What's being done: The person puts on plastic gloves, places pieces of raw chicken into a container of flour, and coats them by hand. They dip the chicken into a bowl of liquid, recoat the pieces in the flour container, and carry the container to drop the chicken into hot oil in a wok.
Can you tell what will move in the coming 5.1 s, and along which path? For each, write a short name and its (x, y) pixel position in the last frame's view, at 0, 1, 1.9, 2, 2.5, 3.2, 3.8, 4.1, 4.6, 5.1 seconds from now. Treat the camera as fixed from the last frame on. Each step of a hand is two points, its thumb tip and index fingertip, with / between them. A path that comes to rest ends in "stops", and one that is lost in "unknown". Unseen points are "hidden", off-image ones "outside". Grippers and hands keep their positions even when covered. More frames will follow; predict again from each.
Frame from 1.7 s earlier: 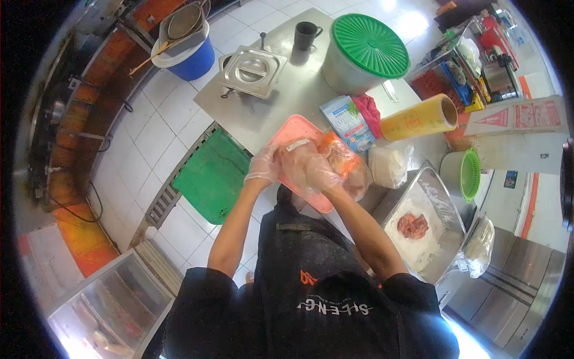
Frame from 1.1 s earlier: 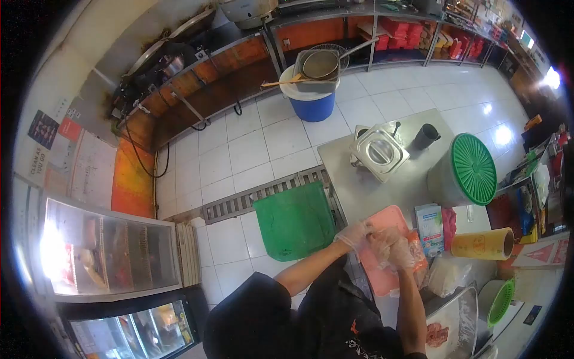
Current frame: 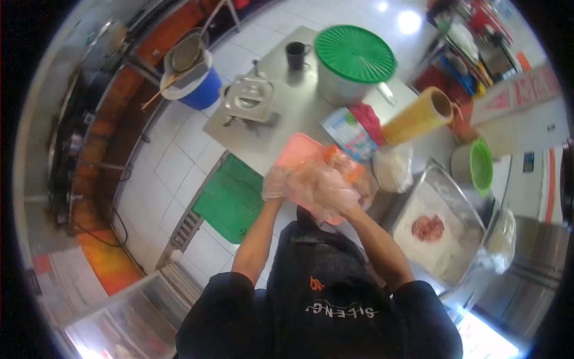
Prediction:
clear plastic bag with white label: (302, 182) (369, 227) (369, 227) (369, 227) (369, 227) (369, 227) (369, 227) (369, 227) (334, 204) (265, 160)
red raw chicken piece: hidden (438, 229) (447, 239) (444, 235) (439, 232) (426, 244) (449, 220) stops
raw chicken piece with yellow skin: hidden (447, 231) (443, 243) (438, 239) (446, 238) (444, 237) (442, 238) (431, 238) (434, 226) (434, 226)
left hand: (288, 178)/(291, 172) (460, 244)/(459, 229) (453, 252)/(450, 250) (449, 248)/(444, 247) (459, 244)/(456, 241) (458, 244)/(453, 242) (453, 232)/(448, 236) (443, 232)/(437, 234) (372, 208)/(363, 208) (252, 169)/(247, 168)
right hand: (314, 185)/(314, 183) (446, 266)/(451, 258) (471, 244)/(464, 241) (471, 243)/(466, 238) (463, 250)/(460, 241) (462, 242)/(449, 244) (454, 247)/(453, 240) (438, 242)/(435, 234) (440, 230)/(436, 227) (350, 196)/(355, 194)

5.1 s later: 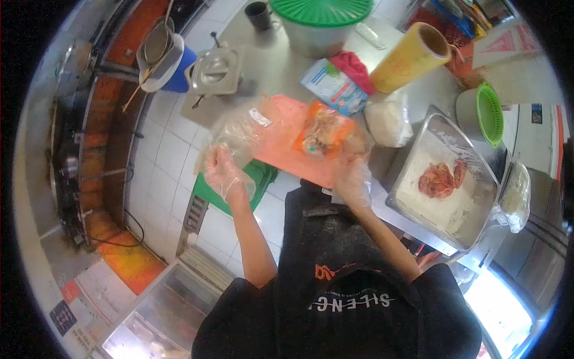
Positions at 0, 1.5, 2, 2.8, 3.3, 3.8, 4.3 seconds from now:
clear plastic bag with white label: (240, 133) (234, 183) (234, 183) hidden hidden hidden hidden
orange-tinted plastic bag of chicken: (331, 135) (331, 135) (331, 135) (288, 126) (290, 124) (260, 139) (329, 94)
pink cutting board: (298, 141) (298, 141) (298, 141) (298, 141) (274, 167) (290, 138) (290, 138)
green trash bin lid: (231, 187) (196, 172) (207, 179) (231, 181) stops
left hand: (223, 148)/(220, 148) (302, 180)/(298, 180) (349, 179)/(343, 177) (253, 105)/(252, 107) (244, 93)/(256, 102) (255, 93)/(259, 99) (333, 108)/(324, 92)
right hand: (337, 157)/(344, 154) (354, 156)/(352, 161) (476, 231)/(473, 222) (472, 185)/(467, 184) (312, 164)/(315, 160) (437, 116)/(439, 116) (380, 12)/(377, 8)

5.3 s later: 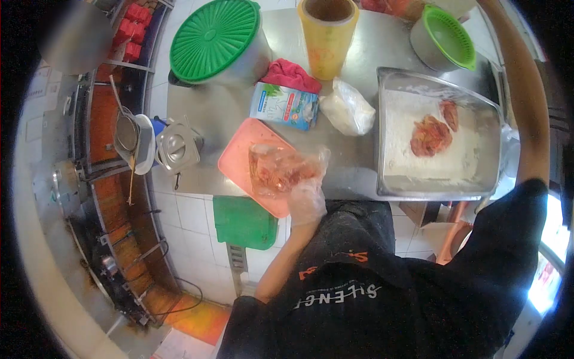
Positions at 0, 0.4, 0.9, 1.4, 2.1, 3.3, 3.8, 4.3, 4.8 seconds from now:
orange-tinted plastic bag of chicken: (282, 170) (252, 182) (250, 201) (240, 192) (228, 198) (241, 178) (233, 176) (251, 178) (281, 173)
wooden-handled knife: hidden hidden (298, 195) (298, 187) (273, 154) (311, 161) (313, 138) stops
left hand: (318, 185)/(315, 186) (240, 209)/(240, 206) (224, 209)/(223, 210) (234, 205)/(235, 204) (196, 216)/(217, 213) (226, 188)/(221, 193) (216, 174)/(226, 174) (243, 174)/(244, 179) (284, 175)/(285, 180)
right hand: outside (422, 196)/(422, 184) (298, 216)/(321, 205) (306, 208)/(337, 189) (282, 179)/(315, 160) (314, 180)/(328, 179) (232, 204)/(224, 194) (260, 199)/(263, 194) (268, 172)/(268, 169)

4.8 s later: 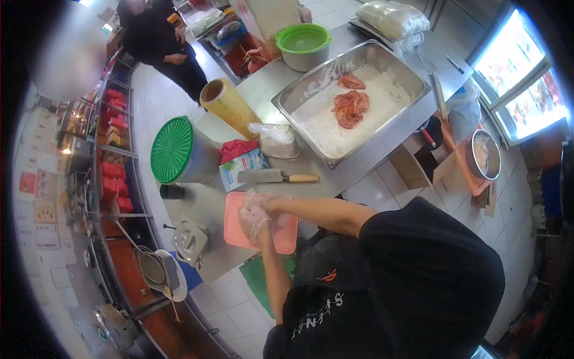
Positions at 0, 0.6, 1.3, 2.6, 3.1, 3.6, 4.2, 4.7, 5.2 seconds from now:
orange-tinted plastic bag of chicken: (267, 214) (255, 214) (260, 215) stops
small raw chicken piece: hidden (244, 186) (324, 152) (386, 90) stops
raw chicken wing: hidden hidden hidden (289, 203) (296, 196) (334, 137) (358, 127) (447, 164) (351, 94)
left hand: (250, 196)/(257, 203) (237, 208)/(240, 209) (332, 115)/(344, 127) (275, 186)/(267, 193) (267, 198)/(271, 205) (293, 148)/(288, 146) (366, 91)/(363, 93) (419, 66)/(408, 57) (311, 96)/(298, 104)
right hand: (251, 212)/(253, 213) (244, 192)/(249, 183) (342, 119)/(347, 116) (302, 157)/(302, 159) (290, 199)/(289, 197) (309, 144)/(313, 141) (378, 75)/(378, 84) (396, 62)/(390, 74) (355, 99)/(347, 87)

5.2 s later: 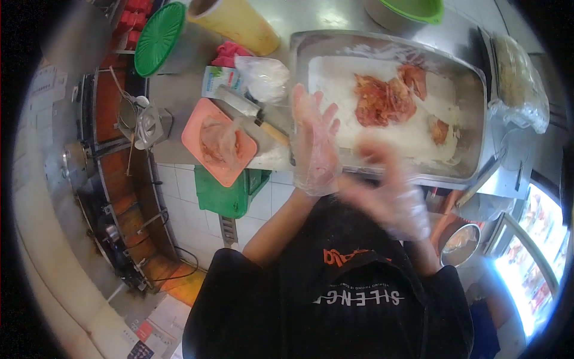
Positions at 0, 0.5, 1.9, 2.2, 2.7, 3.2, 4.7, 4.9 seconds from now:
wooden-handled knife: (254, 113) (251, 113) (335, 80) (327, 72) (304, 117) (276, 108) (287, 133) (279, 137)
clear bag of flour: (265, 79) (269, 78) (260, 104) (259, 101) (262, 114) (252, 120) (250, 120) (253, 116)
left hand: (302, 118)/(302, 91) (259, 78)/(254, 81) (252, 101)/(240, 97) (251, 86)/(245, 88) (267, 105)/(263, 100) (264, 103)/(265, 100) (241, 105)/(232, 97) (244, 97)/(238, 101)
right hand: (349, 180)/(365, 147) (263, 154)/(264, 147) (339, 115)/(363, 129) (327, 108)/(343, 121) (301, 129)/(299, 146) (274, 128)/(268, 141) (266, 158)/(277, 166) (262, 167)/(274, 169)

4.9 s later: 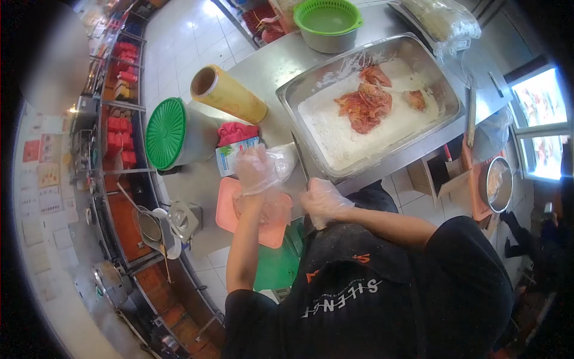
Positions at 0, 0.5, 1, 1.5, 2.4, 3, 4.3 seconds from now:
wooden-handled knife: (304, 175) (294, 154) (292, 152) stops
clear bag of flour: (275, 164) (262, 141) (390, 110) (405, 85) (417, 72) (438, 78) (261, 164)
left hand: (263, 148)/(260, 154) (243, 128)/(237, 144) (420, 107)/(420, 94) (352, 72)/(368, 71) (378, 71)/(376, 72) (410, 33)/(408, 35) (249, 144)/(247, 144)
right hand: (304, 195)/(313, 196) (291, 184)/(301, 185) (405, 110)/(383, 90) (433, 87)/(431, 65) (451, 79)/(449, 58) (461, 82)/(449, 79) (346, 112)/(349, 101)

